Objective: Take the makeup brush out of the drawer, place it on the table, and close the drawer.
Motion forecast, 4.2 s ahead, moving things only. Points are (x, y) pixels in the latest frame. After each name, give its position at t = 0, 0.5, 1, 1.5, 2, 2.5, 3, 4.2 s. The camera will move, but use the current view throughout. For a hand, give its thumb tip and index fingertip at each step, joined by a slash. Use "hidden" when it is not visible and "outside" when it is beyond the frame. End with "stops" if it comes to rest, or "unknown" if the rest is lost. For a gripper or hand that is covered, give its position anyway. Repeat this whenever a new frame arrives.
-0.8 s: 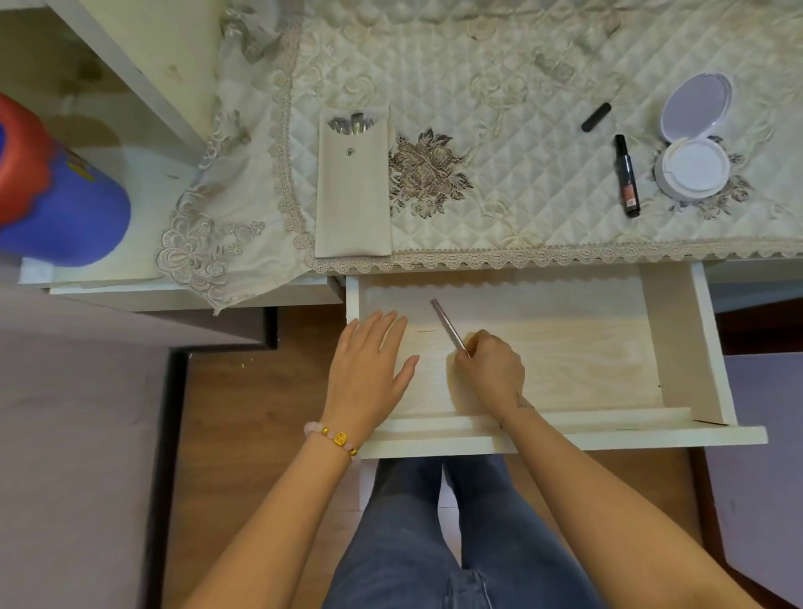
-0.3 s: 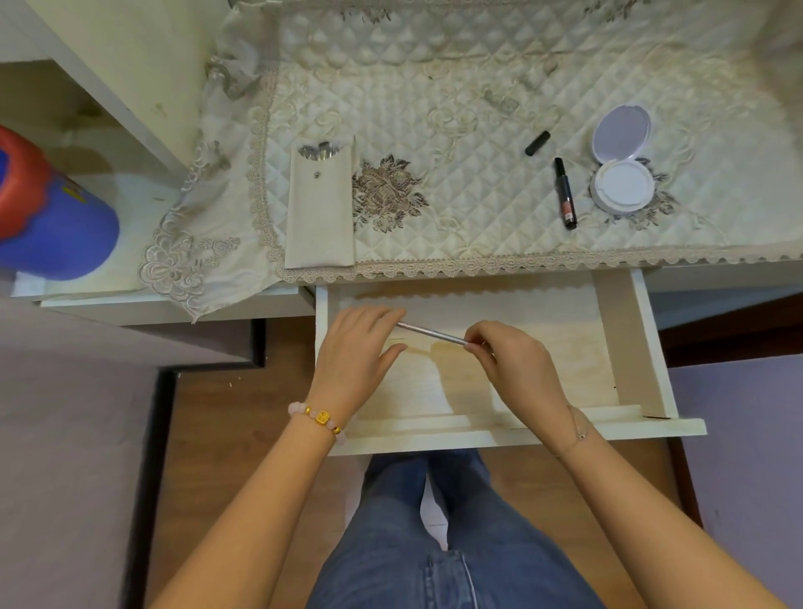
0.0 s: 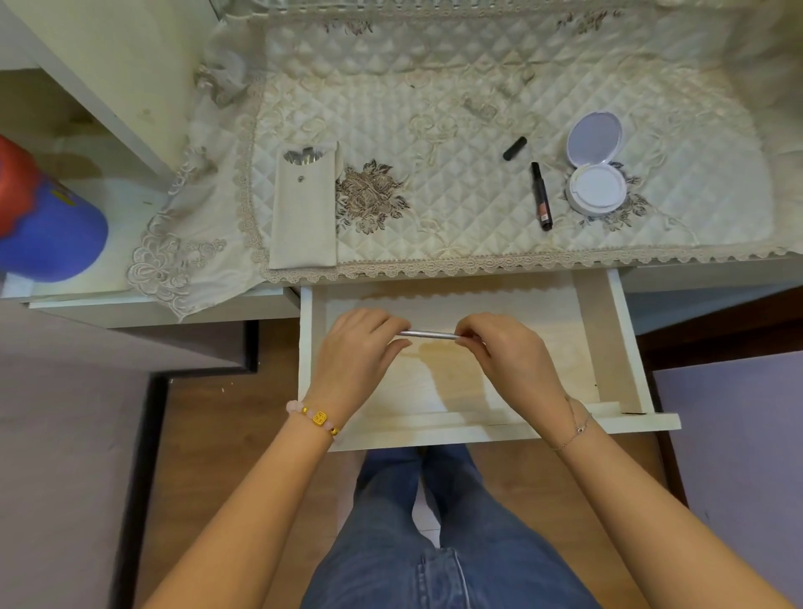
slim silver makeup brush: (435, 335) (451, 326) (504, 302) (491, 294) (485, 252) (462, 199) (460, 198) (452, 200)
small silver brush cap: (404, 333) (417, 327) (363, 308) (403, 293) (412, 242) (402, 194) stops
left hand: (407, 336)/(402, 331) (417, 328)/(407, 329) (367, 311)/(356, 313) (404, 302)/(405, 292) (416, 250)/(413, 244) (401, 198)/(399, 193) stops
right hand: (459, 338)/(459, 336) (478, 326)/(474, 324) (528, 312)/(526, 303) (505, 311)/(501, 302) (487, 270)/(480, 262) (462, 212)/(456, 204) (460, 204)/(458, 201) (453, 203)/(459, 198)

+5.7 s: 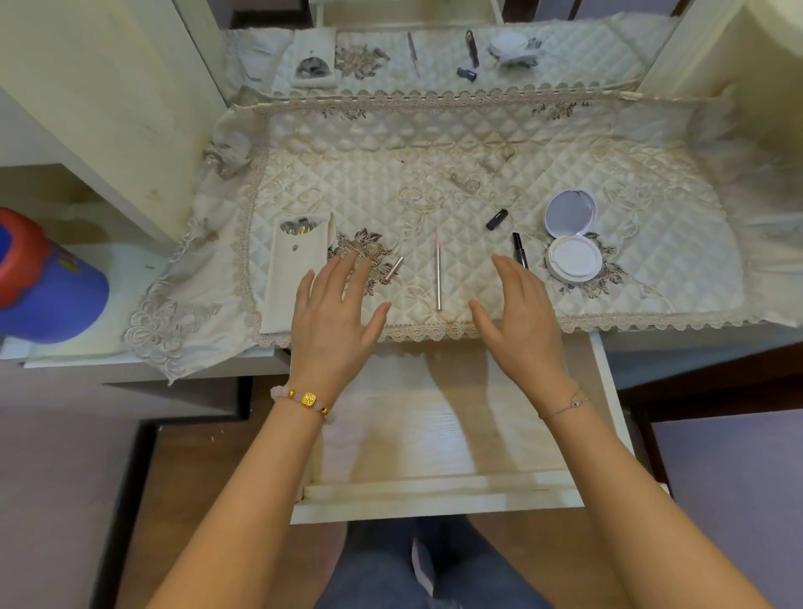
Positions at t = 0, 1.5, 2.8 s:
cream wooden drawer: (458, 424) (451, 433) (459, 352)
left hand: (382, 299)/(363, 261) (373, 366)/(389, 325) (372, 343)/(382, 315)
right hand: (475, 298)/(495, 257) (480, 497)/(483, 492) (474, 335)/(459, 349)

